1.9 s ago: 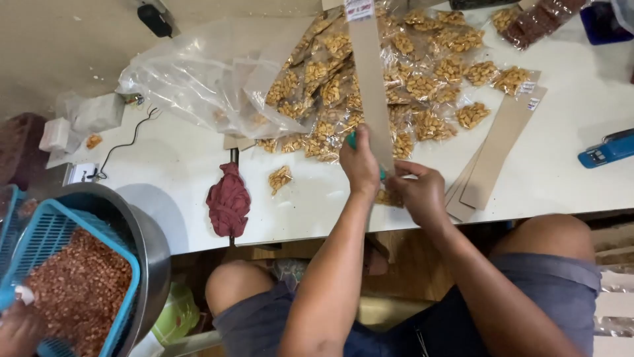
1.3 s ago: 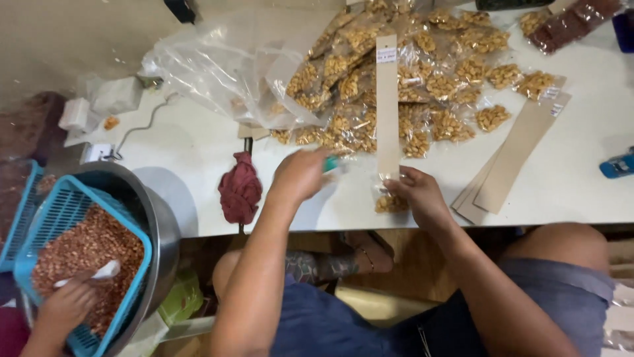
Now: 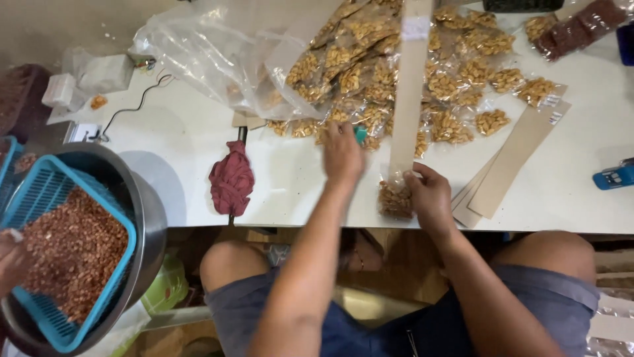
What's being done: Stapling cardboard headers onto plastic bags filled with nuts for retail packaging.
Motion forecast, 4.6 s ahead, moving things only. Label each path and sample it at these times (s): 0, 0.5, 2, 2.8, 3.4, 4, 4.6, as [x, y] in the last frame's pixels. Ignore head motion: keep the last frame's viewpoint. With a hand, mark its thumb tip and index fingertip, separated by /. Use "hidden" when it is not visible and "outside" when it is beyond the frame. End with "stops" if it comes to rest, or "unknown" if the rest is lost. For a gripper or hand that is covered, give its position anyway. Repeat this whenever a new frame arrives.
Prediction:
small green stapler: [359, 135] [374, 138] [377, 163] [363, 151] [378, 136] [388, 130] [390, 115]
labelled cardboard strip: [407, 99] [416, 114] [421, 119] [418, 130] [419, 130] [402, 135] [417, 145]
small clear packet of nuts: [395, 205] [404, 201] [400, 216] [402, 223] [402, 225] [391, 236] [402, 235]
small clear packet of nuts: [395, 193] [407, 187] [403, 203] [406, 210] [406, 214] hidden hidden
left hand: [355, 144]/[353, 132] [393, 158]/[389, 150] [396, 162]/[389, 159] [359, 157]/[359, 146] [403, 146]/[390, 140] [398, 101]/[405, 114] [401, 137]/[402, 116]
right hand: [405, 174]/[404, 168] [421, 146]/[401, 155] [416, 151]/[413, 156] [423, 153]/[423, 151] [418, 152]/[416, 155] [412, 161]/[408, 156] [462, 129]/[422, 146]

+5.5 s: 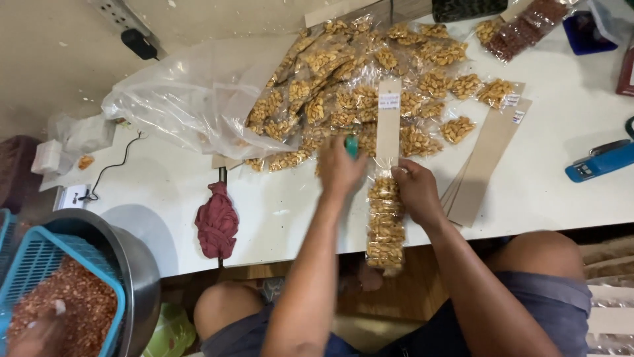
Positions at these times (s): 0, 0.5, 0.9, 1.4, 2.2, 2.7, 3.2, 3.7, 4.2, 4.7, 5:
small green stapler: [352, 148] [357, 151] [358, 158] [362, 138] [366, 163] [376, 131] [328, 124] [368, 175] [375, 130] [340, 146] [371, 160]
labelled cardboard strip: [386, 174] [385, 172] [394, 169] [382, 170] [397, 175] [389, 181] [387, 191] [394, 189] [388, 192] [394, 197] [395, 199]
small clear packet of nuts: [384, 260] [386, 254] [385, 255] [384, 255] [382, 262] [383, 269] [376, 275] [377, 275] [380, 279] [374, 280] [373, 281]
left hand: [368, 155]/[349, 139] [373, 157]/[372, 141] [381, 165]/[371, 161] [366, 107]/[375, 120] [394, 184]/[381, 174] [388, 100]/[394, 116] [343, 134]/[334, 119] [386, 187]/[382, 183] [386, 99]/[392, 117] [356, 156]/[350, 144] [395, 170]/[385, 167]
right hand: [396, 167]/[391, 163] [423, 142]/[390, 162] [402, 153]/[399, 159] [395, 164]/[392, 164] [407, 154]/[404, 156] [398, 162]/[394, 159] [406, 145]/[398, 150] [403, 159]/[404, 165] [392, 162]/[393, 161] [413, 150]/[408, 152] [415, 147]/[412, 150]

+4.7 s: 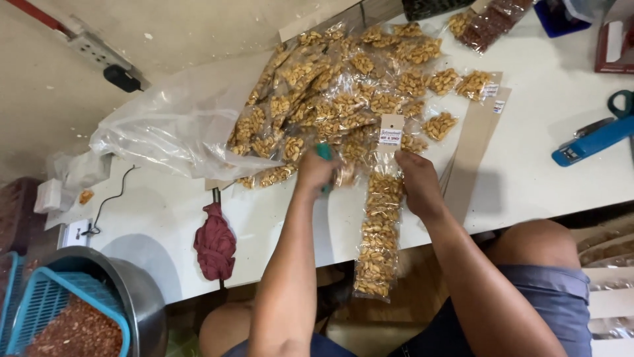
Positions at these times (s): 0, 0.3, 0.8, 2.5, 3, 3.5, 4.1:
small green stapler: [324, 159] [356, 169] [348, 171] [284, 268] [287, 270] [300, 246] [321, 243]
labelled cardboard strip: [382, 203] [383, 205] [384, 201] hidden outside hidden hidden
labelled cardboard strip: [474, 154] [474, 154] [474, 154] [474, 154] [474, 154] [474, 154] [518, 122]
left hand: [341, 167]/[334, 155] [380, 177]/[370, 174] [372, 175]/[365, 178] [289, 246]/[295, 254] [286, 246]/[293, 255] [308, 236]/[299, 237] [327, 235]/[327, 228]

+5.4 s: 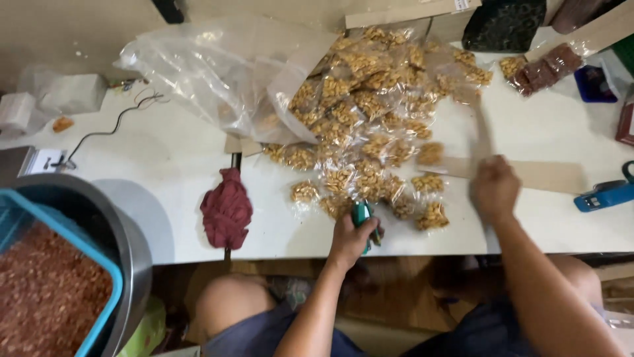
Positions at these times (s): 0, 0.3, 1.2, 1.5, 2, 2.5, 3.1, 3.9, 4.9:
small green stapler: [364, 222] [362, 220] [389, 214] [363, 211] [366, 204] [336, 221] [357, 197] [411, 202] [403, 194]
labelled cardboard strip: [483, 134] [540, 101] [416, 132] [402, 143] [386, 135] [401, 153] [393, 147] [455, 157] [445, 145]
small clear packet of nuts: [430, 154] [455, 153] stops
small clear packet of nuts: hidden hidden [414, 231] [398, 236] [385, 245] [396, 239] [389, 241] [424, 237] [434, 244]
left hand: [380, 218]/[377, 222] [377, 226]/[367, 222] [414, 225]/[392, 211] [386, 219]/[370, 208] [372, 183]/[373, 193] [352, 234]/[333, 219] [382, 211]/[363, 196] [417, 215]/[404, 195] [425, 207]/[405, 193]
right hand: [496, 154]/[484, 167] [508, 163]/[512, 159] [411, 207]/[416, 200] [399, 219]/[400, 205] [388, 226]/[394, 212] [397, 219]/[400, 207] [397, 219]/[395, 220] [442, 212]/[443, 207] [435, 202]/[437, 204]

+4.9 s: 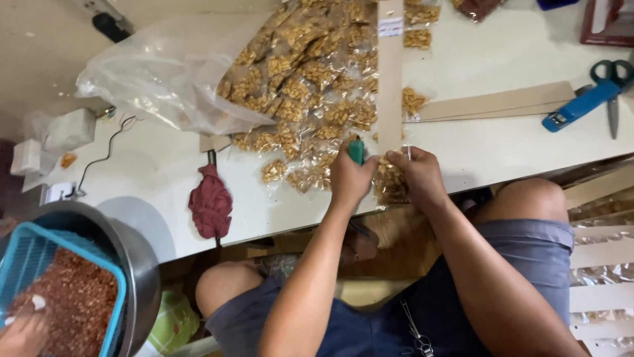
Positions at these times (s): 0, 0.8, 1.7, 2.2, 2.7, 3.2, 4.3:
small green stapler: [357, 153] [342, 153] [363, 134] [402, 156] [379, 100] [354, 112] [343, 106]
labelled cardboard strip: [390, 94] [387, 102] [378, 95] [485, 66] [414, 71] [387, 81] [369, 93]
small clear packet of nuts: [392, 194] [375, 199] [381, 200] [434, 175] [402, 171] [390, 184] [383, 187]
left hand: [379, 160]/[360, 152] [368, 159]/[355, 150] [368, 103]/[379, 119] [393, 160]/[394, 152] [386, 129]/[385, 102] [373, 120]/[364, 116] [364, 121]/[357, 113]
right hand: [383, 153]/[390, 155] [385, 147]/[384, 152] [383, 162]/[383, 162] [461, 126]/[464, 125] [435, 86]/[404, 109] [386, 130]/[390, 134] [395, 91]/[376, 127]

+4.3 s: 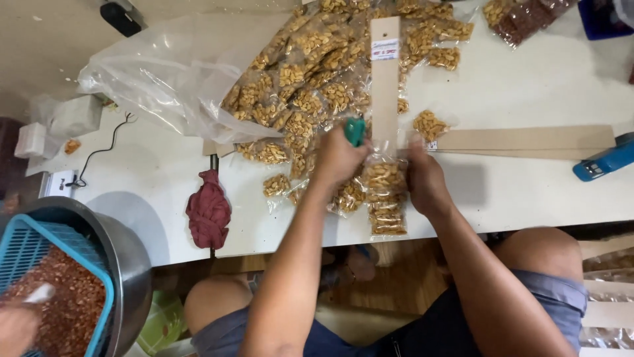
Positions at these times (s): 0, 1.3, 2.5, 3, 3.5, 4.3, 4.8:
small green stapler: [355, 132] [327, 134] [377, 124] [310, 134] [302, 127] [374, 131] [378, 118]
labelled cardboard strip: [384, 124] [387, 138] [392, 140] [397, 151] [392, 154] [414, 147] [395, 153]
small clear packet of nuts: [388, 227] [389, 236] [390, 239] [389, 248] stops
left hand: [375, 151]/[368, 140] [357, 138]/[343, 122] [387, 93]/[397, 109] [323, 151]/[314, 133] [331, 135]/[315, 121] [405, 132]/[388, 130] [389, 84]/[400, 100]
right hand: [412, 126]/[388, 160] [427, 131]/[394, 151] [400, 150]/[400, 148] [404, 155]/[402, 157] [405, 138]/[396, 150] [416, 132]/[410, 142] [404, 150]/[398, 152]

